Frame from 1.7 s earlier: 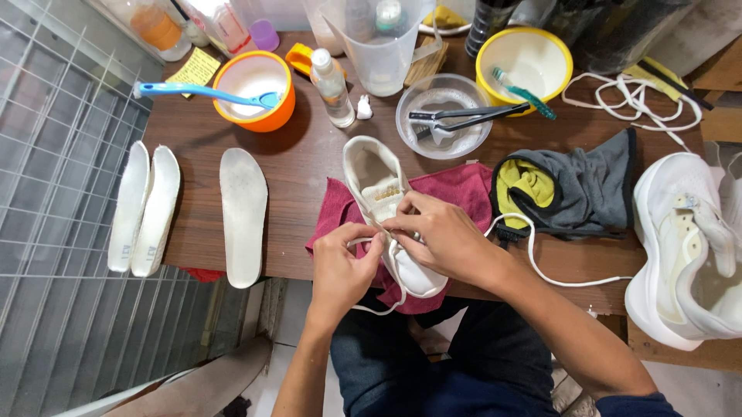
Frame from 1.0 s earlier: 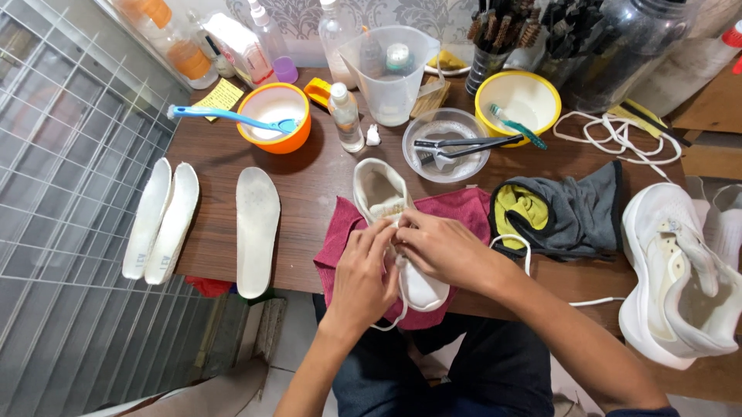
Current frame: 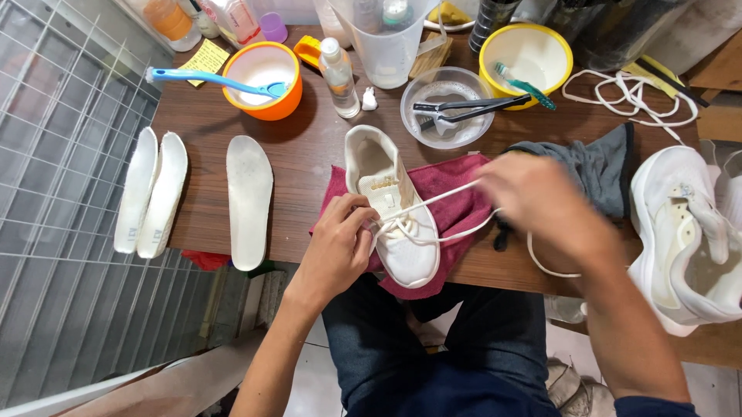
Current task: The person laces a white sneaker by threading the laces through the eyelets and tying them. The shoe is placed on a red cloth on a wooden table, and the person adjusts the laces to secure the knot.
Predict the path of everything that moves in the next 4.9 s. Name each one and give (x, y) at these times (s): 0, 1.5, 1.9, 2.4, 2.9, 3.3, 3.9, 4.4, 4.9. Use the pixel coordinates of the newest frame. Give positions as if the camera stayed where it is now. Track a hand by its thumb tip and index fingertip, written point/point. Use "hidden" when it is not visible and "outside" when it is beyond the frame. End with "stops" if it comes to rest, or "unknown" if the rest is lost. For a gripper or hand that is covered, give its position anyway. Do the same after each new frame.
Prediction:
white low-top sneaker: (392, 208) (396, 206) (397, 205) (398, 204) (399, 206) (396, 193) (400, 201) (391, 207) (391, 207)
white sneaker shoelace: (408, 215) (407, 212) (407, 212) (411, 210) (415, 212) (434, 232) (433, 231) (411, 225) (396, 217)
left hand: (362, 227)/(377, 224) (375, 221)/(372, 218) (376, 217)/(375, 214) (383, 216)/(384, 213) (385, 211)/(380, 215) (407, 214)/(433, 209) (414, 225)/(406, 218) (370, 224)/(369, 227) (173, 219)/(197, 228)
right hand: (484, 184)/(478, 182) (438, 190)/(433, 193) (417, 211)/(413, 207) (446, 194)/(442, 197) (469, 189)/(463, 191) (474, 253)/(461, 252) (520, 298)/(503, 287) (560, 242)/(552, 224) (583, 183)/(587, 179)

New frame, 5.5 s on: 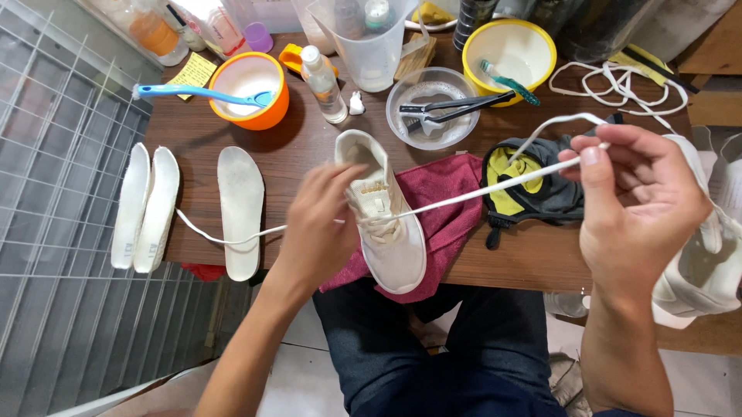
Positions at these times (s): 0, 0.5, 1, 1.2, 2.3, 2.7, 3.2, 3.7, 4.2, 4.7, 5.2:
white low-top sneaker: (380, 213) (390, 200) (388, 199) (386, 206) (388, 208) (392, 210) stops
white sneaker shoelace: (394, 219) (407, 205) (406, 208) (402, 214) stops
left hand: (341, 203)/(363, 168) (371, 179)/(366, 180) (368, 178)/(365, 177) (363, 184)/(364, 181) (368, 189)/(378, 179) (369, 191)/(380, 182) (367, 191)/(382, 179) (384, 199)/(389, 197) (391, 203)/(396, 192) (391, 200)/(396, 195) (401, 204)/(401, 201)
right hand: (589, 142)/(600, 130) (628, 169)/(666, 131) (648, 178)/(650, 154) (622, 191)/(623, 163) (689, 173)/(727, 144) (730, 131)/(735, 112) outside unknown

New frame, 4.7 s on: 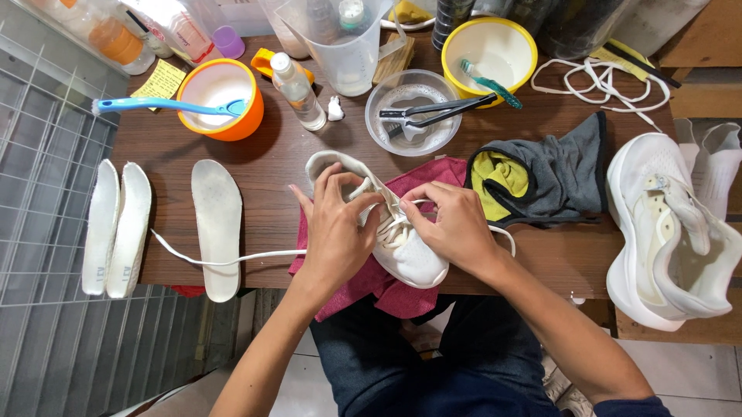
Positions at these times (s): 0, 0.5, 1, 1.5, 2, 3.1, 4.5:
white low-top sneaker: (383, 221) (384, 221) (383, 220) (378, 223) (378, 224) (367, 234) (365, 237)
white sneaker shoelace: (394, 225) (395, 227) (383, 217) (387, 225) (386, 223) (363, 236) (360, 245)
left hand: (378, 211)/(383, 206) (388, 214)/(389, 211) (205, 188)/(205, 191) (328, 213)/(329, 188) (370, 218)/(359, 220) (285, 214)/(288, 221) (323, 234)/(330, 236)
right hand: (402, 203)/(403, 202) (399, 210)/(397, 201) (403, 212)/(406, 205) (417, 232)/(408, 211) (416, 214)/(409, 211) (396, 236)/(401, 227) (368, 226)/(357, 217)

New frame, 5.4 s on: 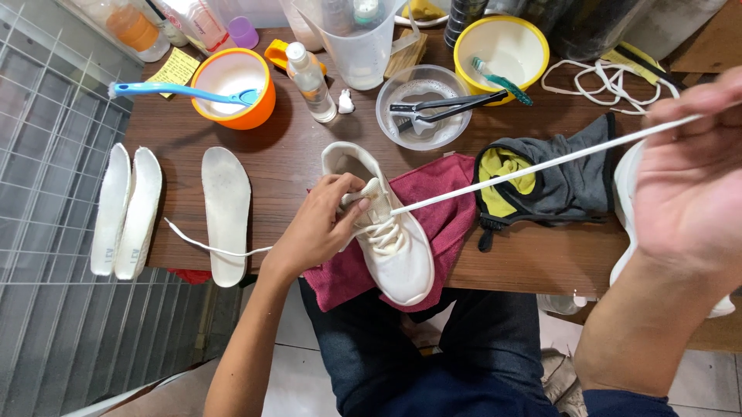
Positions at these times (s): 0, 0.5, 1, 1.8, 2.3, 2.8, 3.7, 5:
white sneaker shoelace: (388, 222) (386, 229) (384, 235) (386, 235) (388, 239) (387, 236) (377, 226) (369, 233)
left hand: (367, 202)/(363, 200) (365, 205)/(361, 196) (363, 207)/(359, 199) (373, 202)/(358, 200) (367, 232)/(367, 217) (361, 222)/(376, 213) (234, 200)/(230, 202) (339, 225)/(344, 236)

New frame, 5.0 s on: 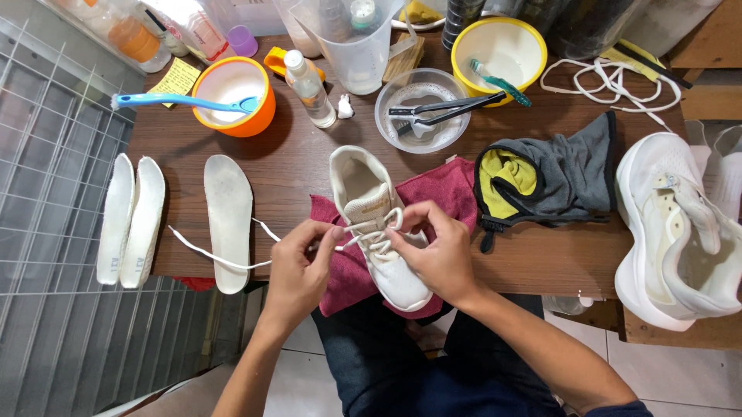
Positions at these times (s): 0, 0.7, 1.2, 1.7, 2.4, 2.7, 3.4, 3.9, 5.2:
white low-top sneaker: (380, 228) (379, 227) (380, 226) (373, 228) (370, 228) (366, 228) stops
white sneaker shoelace: (370, 235) (349, 234) (347, 234) (345, 236) (337, 241) (330, 249) (341, 255) (357, 268) (354, 242)
left hand: (339, 228)/(344, 239) (266, 254)/(271, 259) (253, 255)/(260, 259) (249, 241)/(248, 243) (330, 251)/(335, 243) (291, 277)/(298, 267) (311, 338)/(324, 328) (159, 298)/(198, 268) (345, 247)/(350, 244)
right hand: (384, 231)/(399, 218) (392, 224)/(389, 217) (396, 207)/(366, 187) (379, 198)/(371, 200) (361, 244)/(350, 236) (369, 247)/(358, 244) (374, 309)/(381, 310) (392, 323)/(395, 322) (367, 234)/(363, 231)

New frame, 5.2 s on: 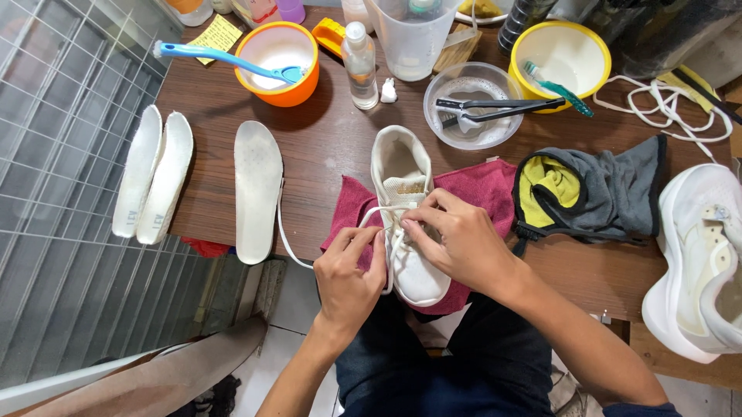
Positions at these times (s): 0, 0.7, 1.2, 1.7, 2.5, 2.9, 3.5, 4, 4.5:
white sneaker shoelace: (392, 229) (396, 225) (410, 219) (411, 230) (400, 229) (399, 228) (405, 229) (419, 231) (417, 238)
left hand: (381, 233)/(387, 231) (395, 226)/(393, 204) (379, 224)/(387, 215) (394, 231)/(397, 229) (376, 233)/(379, 227) (376, 229)/(380, 219) (374, 224)/(391, 212) (404, 241)/(420, 219) (354, 237)/(373, 220)
right hand: (407, 222)/(402, 219) (405, 224)/(400, 223) (726, 133)/(718, 121) (469, 196)/(469, 180) (417, 224)/(415, 213) (413, 218)/(416, 217) (428, 220)/(426, 225) (462, 242)/(460, 246) (497, 250)/(485, 258)

